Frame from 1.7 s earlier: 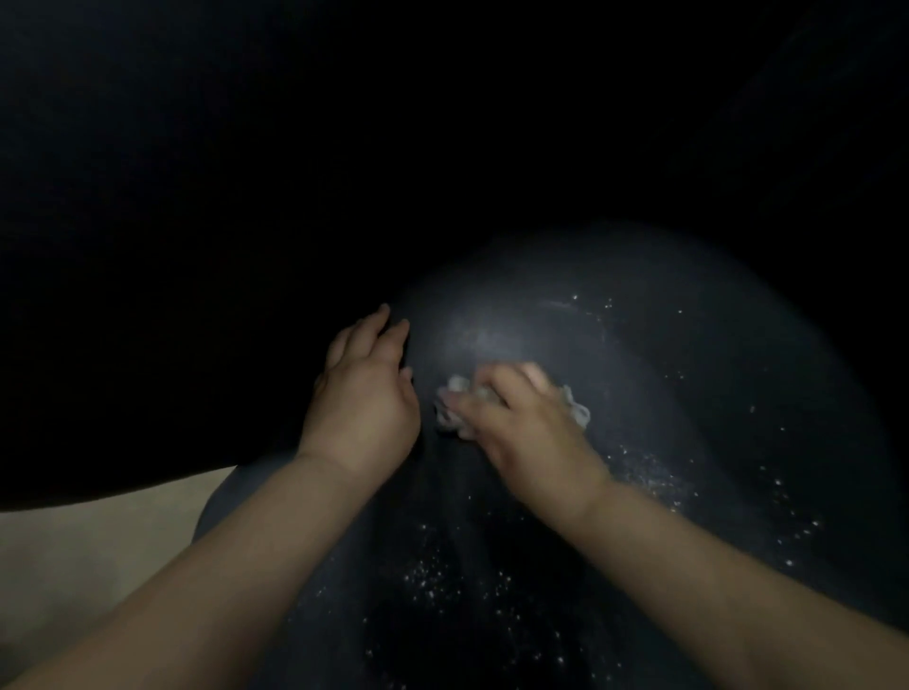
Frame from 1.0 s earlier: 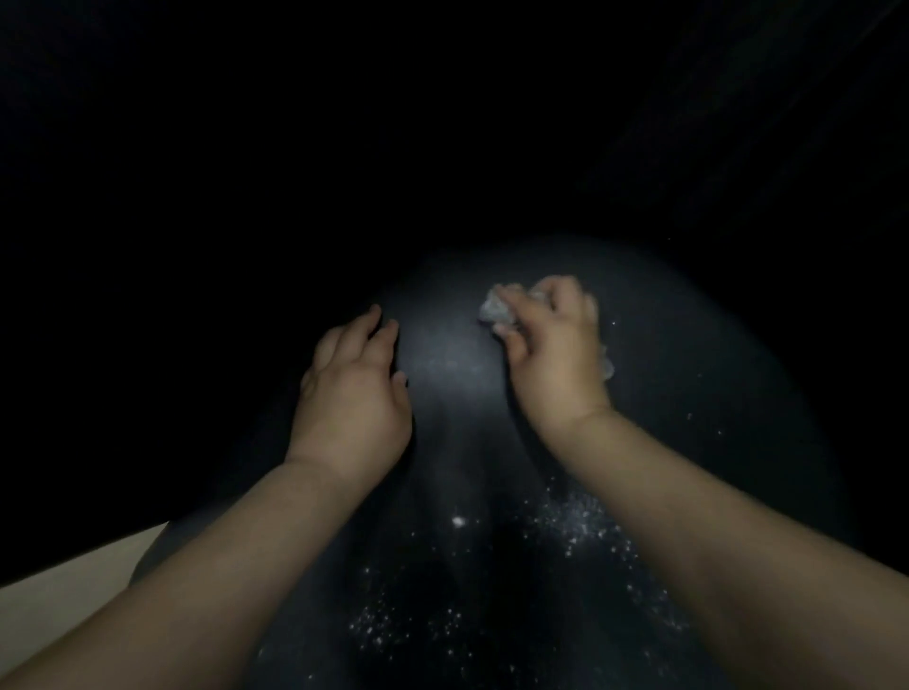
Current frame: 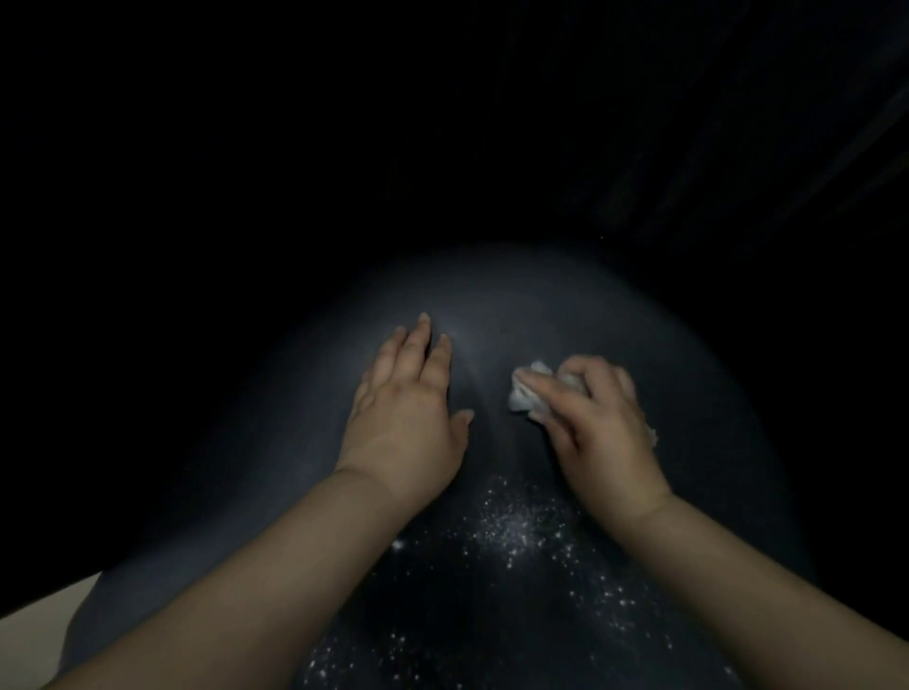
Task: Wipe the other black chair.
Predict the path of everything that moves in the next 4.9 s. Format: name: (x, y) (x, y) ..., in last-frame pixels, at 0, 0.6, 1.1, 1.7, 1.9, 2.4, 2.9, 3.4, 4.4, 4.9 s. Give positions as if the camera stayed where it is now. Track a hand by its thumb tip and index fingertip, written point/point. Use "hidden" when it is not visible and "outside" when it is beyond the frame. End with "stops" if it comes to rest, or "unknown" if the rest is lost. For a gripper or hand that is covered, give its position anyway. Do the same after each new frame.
crumpled gray cloth: (545, 390) (659, 363) (655, 393) (516, 478) (571, 434) (522, 439) (393, 502) (330, 603) (256, 657) outside
left hand: (473, 397)/(441, 315) (476, 407)/(449, 315) (467, 410)/(445, 324) (433, 440)/(425, 369) (391, 456)/(389, 387) (340, 507)/(345, 435) (263, 571)/(251, 496) (202, 675)/(178, 603) outside outside
right hand: (539, 413)/(523, 377) (646, 376)/(644, 341) (643, 403)/(640, 368) (506, 486)/(494, 453) (561, 442)/(556, 410) (509, 455)/(504, 418) (388, 522)/(371, 482) (333, 621)/(299, 596) (272, 665)/(221, 662) outside

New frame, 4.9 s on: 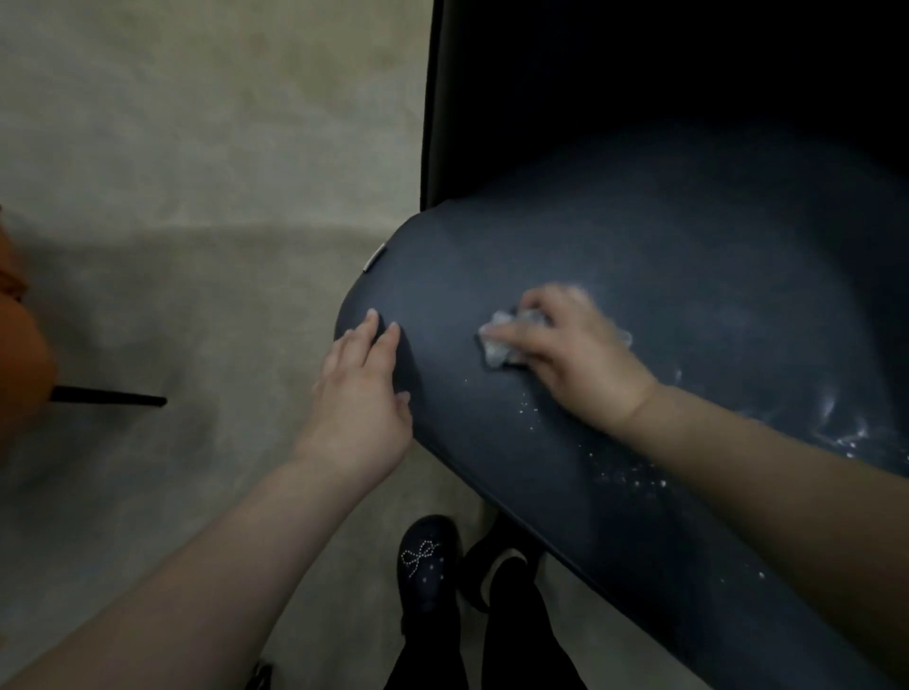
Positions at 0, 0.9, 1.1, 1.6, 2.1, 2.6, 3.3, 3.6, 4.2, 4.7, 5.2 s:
crumpled gray cloth: (514, 336) (574, 391) (580, 367) (576, 441) (662, 441) (753, 410) (786, 427) (856, 360) (907, 457) outside outside
left hand: (404, 386)/(389, 313) (467, 445)/(425, 324) (510, 438)/(471, 318) (504, 421)/(489, 316) (578, 410)/(560, 305) (619, 407)/(606, 304) (736, 408)/(735, 307) (745, 405)/(746, 306) (796, 417)/(802, 321) (781, 419)/(790, 327) (781, 417)/(792, 326)
right hand: (520, 345)/(490, 327) (573, 396)/(549, 378) (579, 384)/(556, 355) (566, 455)/(549, 429) (653, 446)/(634, 419) (740, 414)/(726, 384) (775, 441)/(765, 404) (834, 379)/(838, 338) (878, 470)/(888, 431) outside outside

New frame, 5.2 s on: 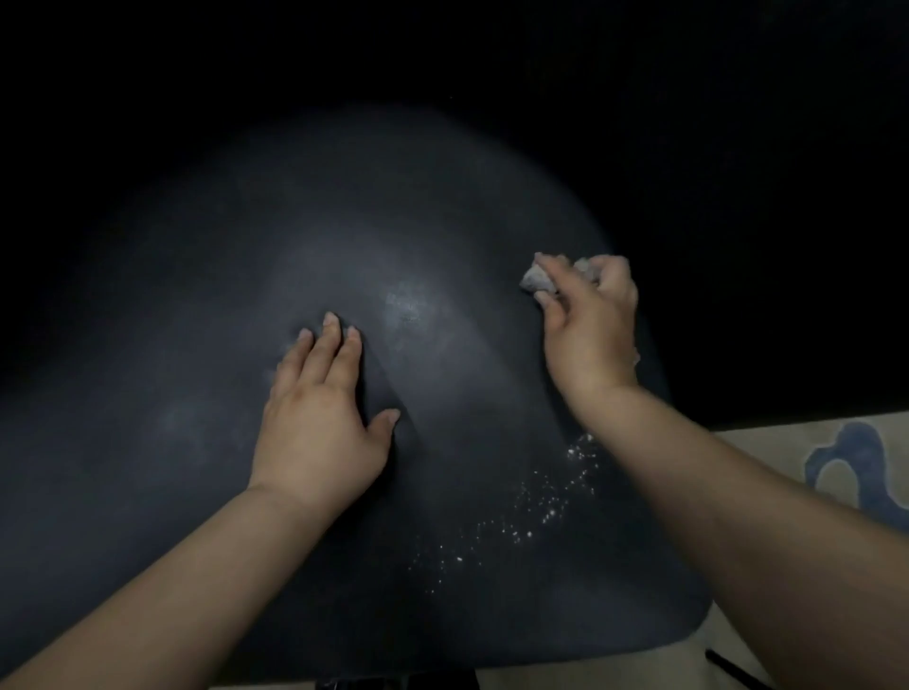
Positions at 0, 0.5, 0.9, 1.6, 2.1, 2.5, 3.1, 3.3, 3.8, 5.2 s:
crumpled gray cloth: (555, 276) (521, 372) (539, 408) (532, 462) (445, 495) (420, 513) (273, 518) (248, 522) (312, 532) (371, 218)
left hand: (396, 404)/(349, 319) (396, 403)/(348, 320) (395, 406)/(348, 320) (292, 479)/(280, 407) (223, 538)/(206, 456) (192, 599)/(174, 503) (148, 651)/(117, 534) (150, 647)/(112, 531) (233, 567)/(198, 461) (194, 419)/(151, 344)
right hand: (546, 294)/(539, 256) (510, 392)/(494, 356) (526, 433)/(513, 392) (521, 482)/(519, 438) (431, 518)/(433, 470) (404, 533)/(410, 488) (259, 541)/(265, 492) (244, 541)/(234, 497) (315, 544)/(291, 509) (356, 227)/(367, 204)

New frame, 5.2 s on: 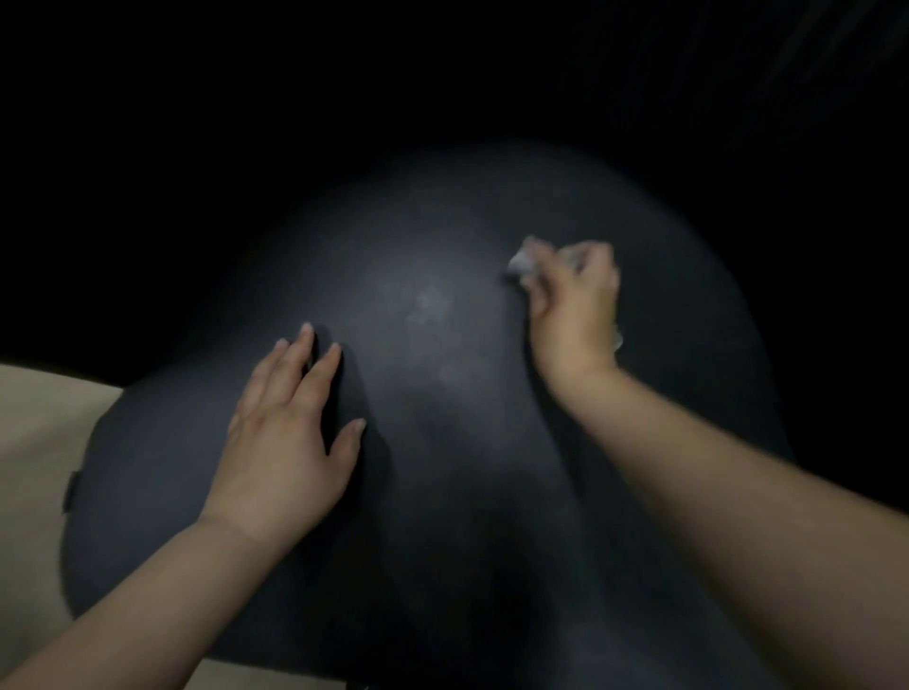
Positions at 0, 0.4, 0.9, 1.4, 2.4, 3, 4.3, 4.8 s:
crumpled gray cloth: (544, 259) (323, 338) (585, 352) hidden hidden hidden outside outside
left hand: (360, 422)/(333, 344) (301, 453)/(261, 385) (208, 517)/(160, 403) unknown
right hand: (531, 265)/(541, 244) (311, 359)/(300, 328) (571, 390)/(552, 333) unknown

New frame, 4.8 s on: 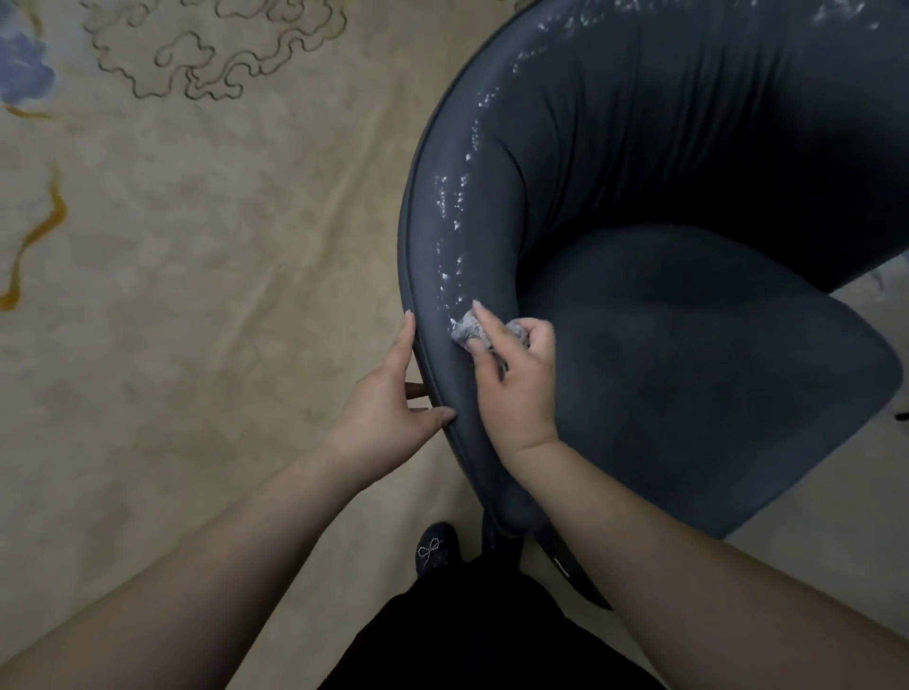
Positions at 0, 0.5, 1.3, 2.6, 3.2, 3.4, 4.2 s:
crumpled gray cloth: (484, 331) (450, 314) (456, 227) (472, 147) (510, 70) (504, 89) (590, 11)
right hand: (477, 342)/(480, 302) (443, 324)/(434, 284) (447, 238)/(443, 204) (461, 162)/(452, 130) (498, 80)/(498, 52) (492, 97)/(494, 66) (578, 19)/outside

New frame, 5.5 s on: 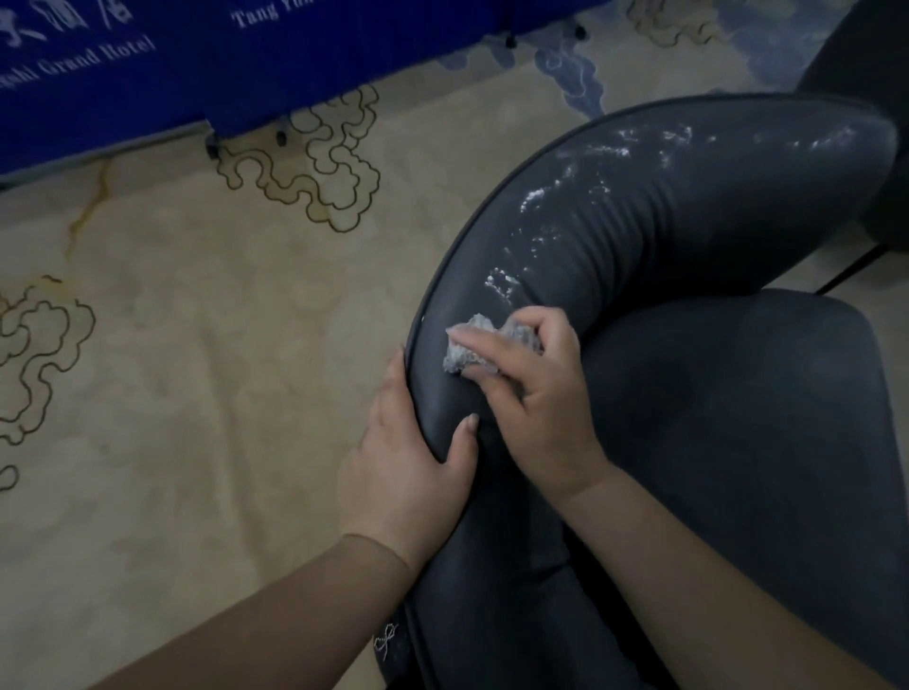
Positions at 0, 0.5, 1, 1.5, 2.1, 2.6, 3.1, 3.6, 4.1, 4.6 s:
crumpled gray cloth: (486, 346) (528, 264) (509, 287) (491, 317) (439, 294) (510, 302) (546, 368) (590, 247) (567, 175) (528, 180)
left hand: (473, 416)/(404, 343) (474, 419)/(407, 345) (471, 418)/(402, 345) (474, 419)/(403, 345) (473, 421)/(405, 342) (472, 417)/(403, 344) (469, 410)/(411, 340) (512, 258)/(488, 205) (514, 271)/(528, 183) (510, 271)/(524, 195)
right hand: (469, 355)/(452, 323) (513, 275)/(510, 239) (495, 300)/(493, 261) (483, 332)/(464, 300) (427, 310)/(412, 293) (499, 316)/(491, 278) (532, 373)/(527, 338) (582, 248)/(598, 206) (550, 180)/(557, 148) (512, 179)/(508, 171)

